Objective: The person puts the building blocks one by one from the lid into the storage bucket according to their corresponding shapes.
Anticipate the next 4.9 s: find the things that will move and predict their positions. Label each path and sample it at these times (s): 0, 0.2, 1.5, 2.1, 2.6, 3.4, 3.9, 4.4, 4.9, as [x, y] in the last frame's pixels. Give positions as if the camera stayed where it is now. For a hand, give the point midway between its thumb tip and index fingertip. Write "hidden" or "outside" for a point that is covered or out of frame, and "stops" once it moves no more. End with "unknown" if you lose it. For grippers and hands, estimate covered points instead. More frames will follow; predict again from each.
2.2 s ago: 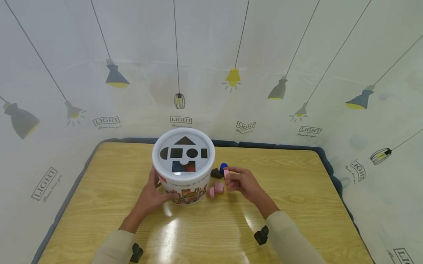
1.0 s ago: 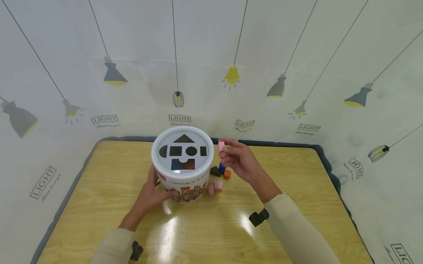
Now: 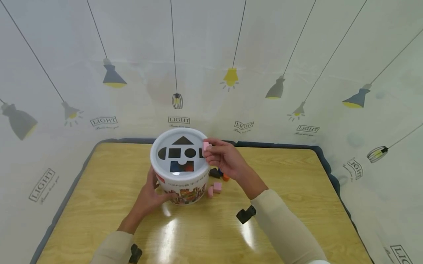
right hand: [206, 143] [205, 144] [203, 145] [203, 145] [204, 145] [222, 143] [228, 151] [228, 158] [228, 164]

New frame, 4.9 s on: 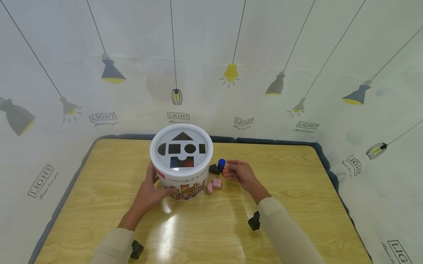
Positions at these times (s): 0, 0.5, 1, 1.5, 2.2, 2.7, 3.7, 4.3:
orange cylinder block: [226, 172] [226, 172] [226, 172] [228, 168] [231, 157] [230, 152] [223, 151] [217, 146]
right hand: [228, 161] [226, 166] [224, 168] [226, 166] [228, 155] [227, 150] [220, 149] [214, 145]

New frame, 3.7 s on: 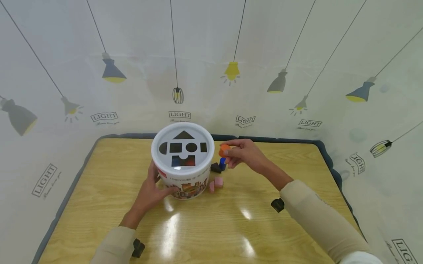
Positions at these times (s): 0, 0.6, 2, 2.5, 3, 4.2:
orange cylinder block: [224, 150] [218, 145] [199, 142] [193, 141] [191, 144] hidden
right hand: [222, 148] [215, 144] [198, 142] [191, 141] [190, 143] [207, 137]

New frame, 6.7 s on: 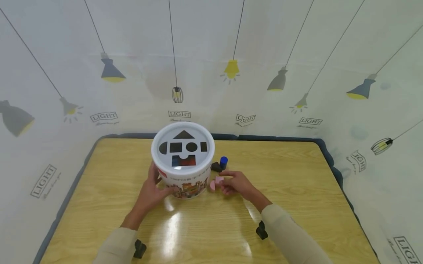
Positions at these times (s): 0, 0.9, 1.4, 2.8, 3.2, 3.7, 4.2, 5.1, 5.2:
pink cube block: [219, 181] [221, 177] [221, 173] [213, 172] [212, 172] [209, 171] [204, 167] [196, 156] [194, 155]
right hand: [219, 176] [219, 175] [220, 171] [211, 171] [210, 172] [207, 171] [203, 167] [194, 156] [192, 155]

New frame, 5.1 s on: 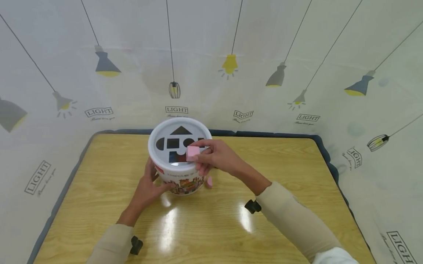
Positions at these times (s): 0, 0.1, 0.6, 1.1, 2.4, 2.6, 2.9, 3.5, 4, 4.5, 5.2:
pink cube block: [194, 153] [192, 152] [184, 148] [177, 143] [173, 146] hidden hidden hidden hidden hidden hidden
right hand: [191, 153] [189, 152] [183, 148] [176, 143] [175, 139] [175, 139] [178, 137] [201, 135] [217, 139] [218, 150] [212, 166]

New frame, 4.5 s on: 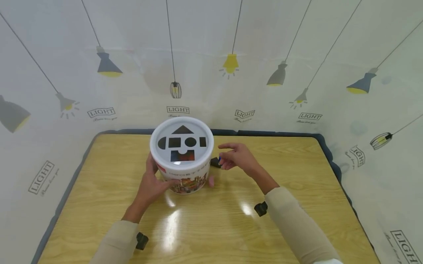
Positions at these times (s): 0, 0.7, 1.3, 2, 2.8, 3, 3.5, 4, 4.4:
pink semicircle block: [211, 180] [211, 180] [211, 180] [212, 179] [217, 161] [218, 158] [219, 151] [221, 140] [224, 133]
right hand: [219, 149] [214, 165] [211, 173] [210, 178] [215, 161] [216, 157] [217, 151] [219, 140] [222, 132]

